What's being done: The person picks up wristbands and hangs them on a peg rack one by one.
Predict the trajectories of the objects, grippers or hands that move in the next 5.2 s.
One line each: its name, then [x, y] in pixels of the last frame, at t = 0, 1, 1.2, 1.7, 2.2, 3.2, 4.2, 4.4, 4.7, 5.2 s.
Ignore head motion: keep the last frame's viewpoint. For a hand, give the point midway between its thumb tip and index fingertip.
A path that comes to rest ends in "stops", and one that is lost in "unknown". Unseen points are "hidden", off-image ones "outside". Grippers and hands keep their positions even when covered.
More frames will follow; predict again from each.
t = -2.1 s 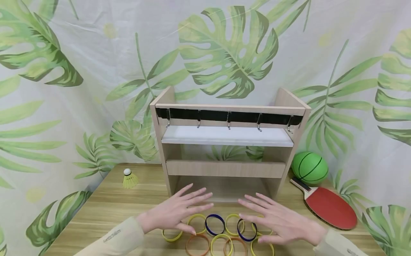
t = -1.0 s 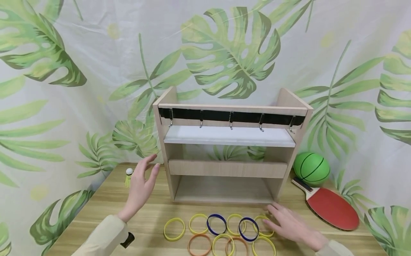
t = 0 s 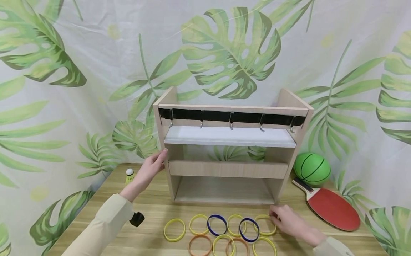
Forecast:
yellow wristband: [265, 225] [262, 212] [256, 207] [221, 173] [180, 140] [169, 136] stops
right hand: [261, 217] [256, 201] [249, 196] [216, 163] [178, 129] [173, 128] [238, 204] [244, 214] [245, 220] [246, 219]

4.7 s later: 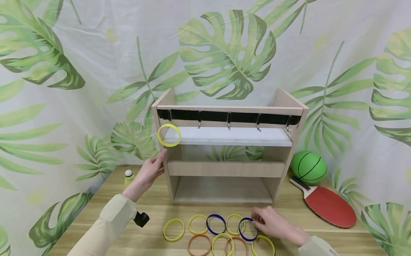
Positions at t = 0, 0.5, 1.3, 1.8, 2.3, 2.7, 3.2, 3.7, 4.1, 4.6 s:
blue wristband: [249, 229] [249, 229] [241, 185] [210, 141] [200, 136] stops
right hand: [244, 219] [244, 218] [235, 173] [205, 130] [194, 124] [194, 127] [208, 149] [242, 213] [253, 232] [252, 233]

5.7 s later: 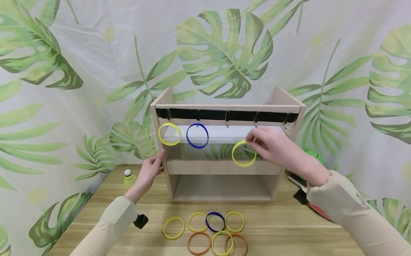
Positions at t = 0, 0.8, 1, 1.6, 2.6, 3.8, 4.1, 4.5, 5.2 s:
yellow wristband: [244, 154] [228, 136] stops
orange wristband: [236, 245] [236, 245] [236, 245] [236, 245] [237, 246] [259, 185] [263, 145] [258, 136] [254, 136]
right hand: [240, 144] [224, 127] [228, 128] [236, 203] [234, 234] [251, 176] [259, 136] [253, 127] [246, 175]

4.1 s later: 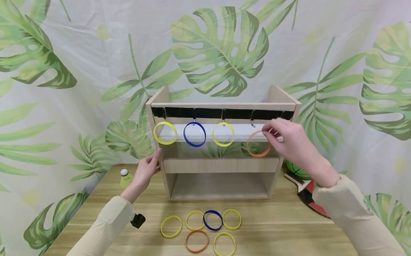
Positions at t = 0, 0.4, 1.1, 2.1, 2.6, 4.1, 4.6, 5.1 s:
orange wristband: [259, 144] [254, 135] [251, 134] stops
yellow wristband: [232, 219] [232, 219] [232, 219] [232, 219] [244, 205] [280, 135] stops
right hand: [255, 135] [249, 125] [243, 173] [231, 210] [239, 193] [278, 137] [233, 208] [222, 232]

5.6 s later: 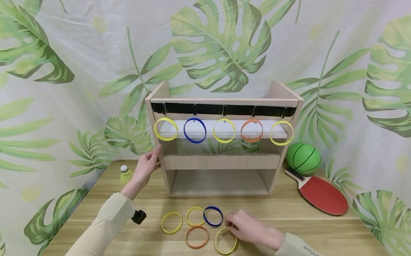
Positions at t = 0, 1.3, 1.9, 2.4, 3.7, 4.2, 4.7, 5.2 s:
yellow wristband: [226, 240] [167, 132] stops
blue wristband: [213, 216] [213, 216] [213, 216] [213, 216] [218, 212] [206, 174] [193, 132] [194, 131]
right hand: [220, 226] [164, 119] [161, 118] [172, 141] [211, 200] [200, 164] [190, 122] [192, 120]

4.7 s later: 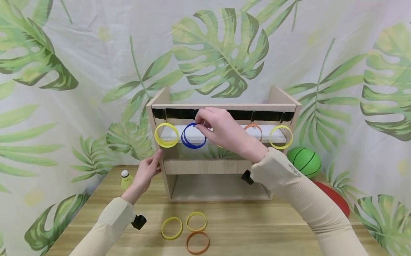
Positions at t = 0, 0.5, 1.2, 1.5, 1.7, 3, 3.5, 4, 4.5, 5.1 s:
orange wristband: [198, 243] [198, 243] [198, 243] [198, 243] [197, 242] [224, 137] stops
right hand: [190, 126] [192, 125] [199, 207] [198, 228] [196, 234] [219, 129] [218, 125] [217, 125] [216, 141] [199, 209]

